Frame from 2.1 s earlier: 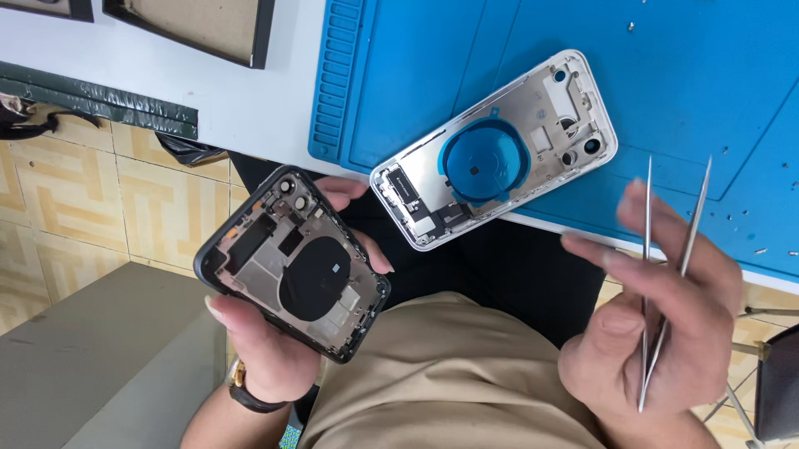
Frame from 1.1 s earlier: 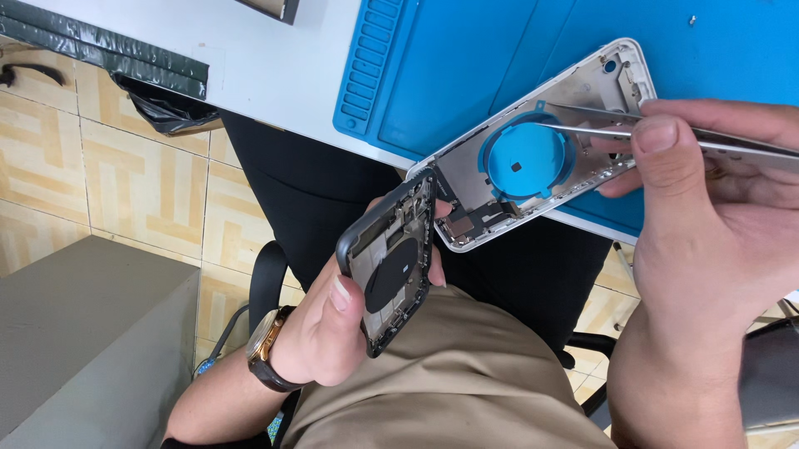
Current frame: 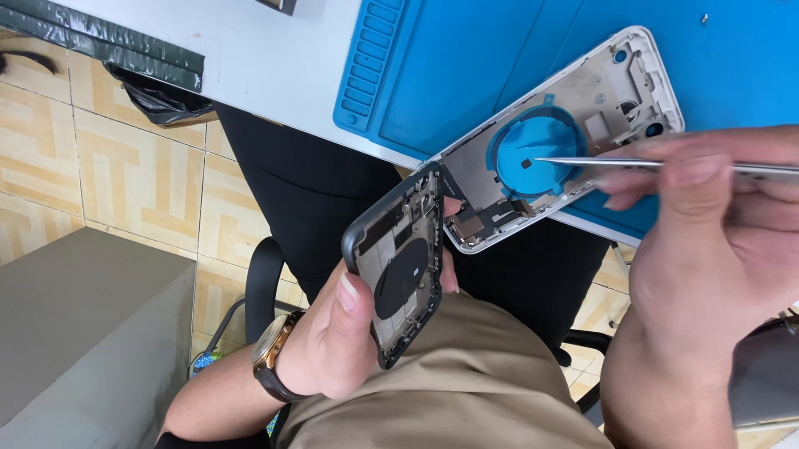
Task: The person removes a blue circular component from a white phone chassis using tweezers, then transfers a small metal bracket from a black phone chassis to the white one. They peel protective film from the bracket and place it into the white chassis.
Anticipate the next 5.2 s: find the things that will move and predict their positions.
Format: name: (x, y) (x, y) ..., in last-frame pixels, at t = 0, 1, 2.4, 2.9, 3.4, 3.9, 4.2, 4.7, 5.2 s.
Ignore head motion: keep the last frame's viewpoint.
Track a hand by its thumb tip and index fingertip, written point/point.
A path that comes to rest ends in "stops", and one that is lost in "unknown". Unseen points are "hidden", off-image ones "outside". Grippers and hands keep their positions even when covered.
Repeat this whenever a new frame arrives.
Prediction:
black phone chassis: (399, 266) (391, 236) (380, 286) (394, 401) (364, 373) (415, 317) (423, 316) (428, 312) (430, 311)
white phone chassis: (556, 141) (515, 164) (538, 163) stops
metal tweezers: (680, 166) (577, 117) hidden (631, 300) (497, 376) (511, 356) (520, 359) (532, 355) (535, 356)
blue circular film: (538, 152) (521, 161) (604, 392) (502, 310) (470, 303) (216, 135) hidden hidden hidden
left hand: (348, 289)/(458, 223) (348, 295)/(435, 189) (327, 306)/(435, 206) (349, 428)/(465, 335) (289, 395)/(428, 292) (148, 219)/(219, 150) (156, 85)/(204, 81) (226, 73)/(192, 70) (201, 84)/(159, 38)
right hand: (696, 157)/(667, 152) (550, 108)/(556, 125) (680, 387)/(707, 411) (551, 313)/(563, 300) (455, 396)/(448, 381) (453, 363)/(456, 351) (469, 367)/(465, 356) (479, 367)/(482, 368) (480, 367)/(481, 369)

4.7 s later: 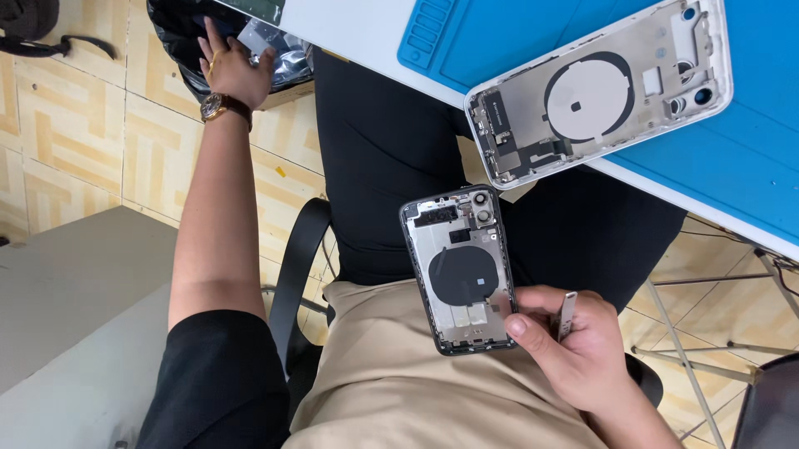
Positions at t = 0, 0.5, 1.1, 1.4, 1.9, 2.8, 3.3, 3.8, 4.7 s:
black phone chassis: (459, 271) (462, 269) (462, 291) (508, 296) (648, 417) (645, 417) (627, 410) (597, 403) (547, 344)
metal tweezers: (567, 317) (571, 316) (573, 342) (678, 380) outside (667, 427) (661, 421) (661, 398) (716, 391)
small gold metal bracket: hidden hidden hidden hidden hidden (686, 367) (680, 360) (689, 345) hidden
left hand: (277, 44)/(245, 42) (252, 53)/(220, 5) (311, 182)/(390, 195) (442, 283)/(527, 271) (666, 387)/(697, 339) (664, 372)/(710, 387) (630, 365)/(684, 393) (594, 346)/(645, 430) (514, 275)/(578, 320)
right hand: (511, 325)/(511, 332) (512, 324)/(511, 332) (511, 349)/(506, 341) (633, 368)/(584, 348) outside outside outside outside/(682, 431) (670, 419)/(756, 422)

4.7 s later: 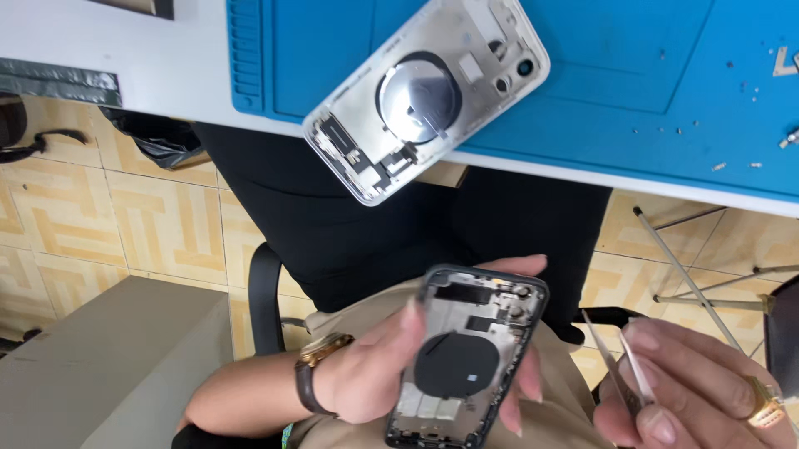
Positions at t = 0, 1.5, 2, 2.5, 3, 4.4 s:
black phone chassis: (464, 358) (296, 29) stops
white phone chassis: (427, 95) (438, 145) (445, 158) (441, 168) (438, 166) (440, 159)
metal tweezers: (627, 374) (536, 194) (521, 208) (510, 212) (509, 209) (511, 203)
small gold metal bracket: hidden (501, 54) (495, 77) (497, 22) (501, 0) outside
left hand: (408, 303)/(493, 327) (415, 166)/(373, 23) (467, 119)/(489, 13) (478, 124)/(491, 23) (473, 112)/(496, 19) (475, 103)/(501, 16)
right hand: (600, 407)/(650, 405) (507, 242)/(536, 204) (486, 263)/(524, 207) (476, 268)/(516, 215) (475, 271)/(517, 210) (480, 258)/(522, 200)

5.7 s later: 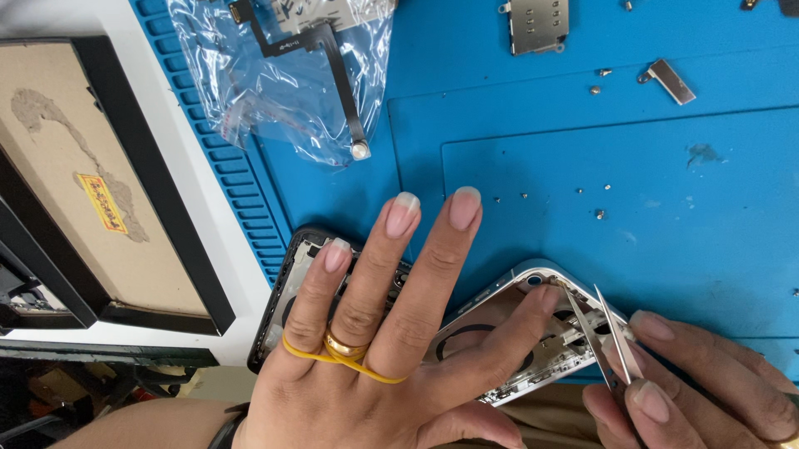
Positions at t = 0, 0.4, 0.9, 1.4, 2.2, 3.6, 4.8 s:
black phone chassis: (333, 314) (333, 314) (333, 314) (333, 314) (333, 314) (328, 391) outside
metal tweezers: (612, 359) (611, 359) (612, 359) (612, 363) (608, 353) outside outside
small gold metal bracket: (558, 283) (557, 283) (557, 283) (558, 282) (558, 280) (599, 304) (599, 304)
left hand: outside/(562, 281) outside/(563, 280) outside/(561, 281) outside/(562, 281) outside/(566, 278) (346, 431)/(301, 401) outside
right hand: (588, 419)/(628, 391) (586, 419)/(628, 390) (588, 416)/(630, 392) (586, 424)/(634, 392) (583, 407)/(631, 388) outside outside

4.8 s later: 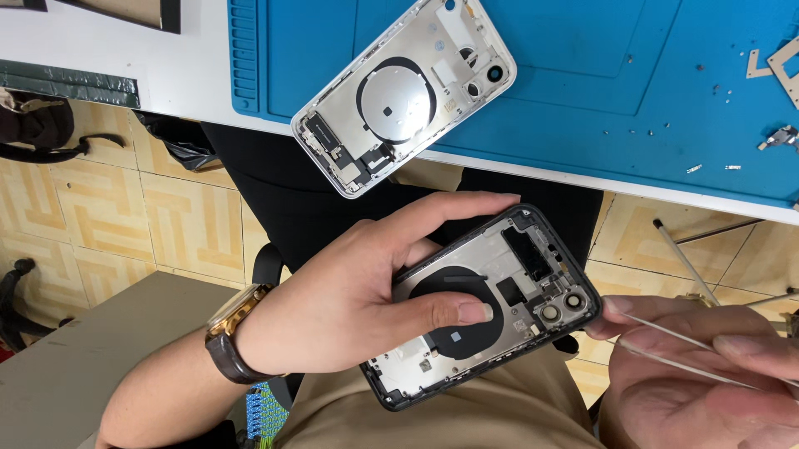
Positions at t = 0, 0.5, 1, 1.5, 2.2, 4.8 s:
black phone chassis: (474, 309) (527, 289) (539, 306) (544, 288) (551, 286) outside
metal tweezers: (712, 359) (730, 340) (729, 362) (717, 351) (722, 360) hidden
left hand: (484, 315)/(510, 206) (514, 305)/(519, 208) (542, 297)/(549, 197) (534, 301)/(546, 191) (523, 319)/(543, 219) outside
right hand: (775, 423)/(694, 330) (792, 401)/(766, 330) (755, 367)/(660, 332) (743, 376)/(665, 300) (739, 339)/(652, 323) unknown

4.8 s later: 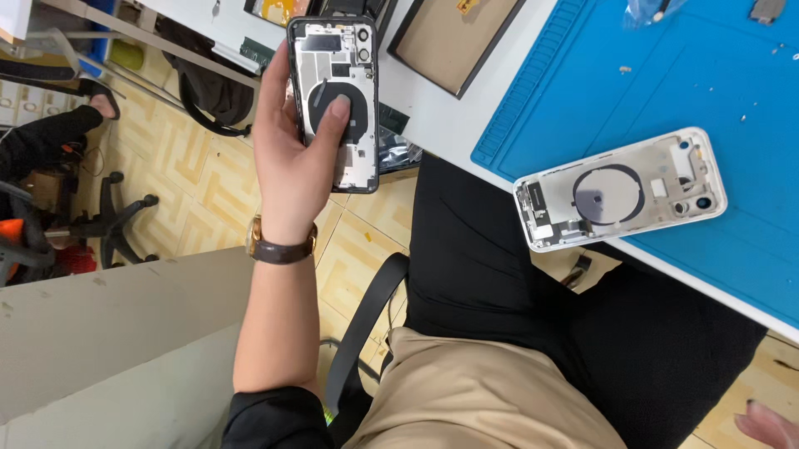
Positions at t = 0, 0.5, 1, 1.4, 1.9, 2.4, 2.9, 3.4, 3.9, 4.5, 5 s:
black phone chassis: (333, 105) (434, 28) (515, 61) stops
white phone chassis: (619, 190) (619, 190) (619, 190) (632, 200) (608, 209) (603, 210) (617, 216) (609, 218) (655, 194) stops
metal tweezers: hidden (685, 420) (689, 401) hidden hidden hidden outside outside outside outside outside
black flex cable: hidden hidden outside outside outside outside outside outside outside (743, 422) (745, 407)
left hand: (350, 111)/(300, 51) (440, 34)/outside (580, 280)/(563, 167) (569, 247)/(598, 145) (537, 252)/(578, 150) (537, 250)/(575, 155) (553, 256)/(595, 160) (544, 261)/(582, 171) (652, 335)/(647, 281) (733, 415)/(730, 409) (727, 414)/(733, 406)

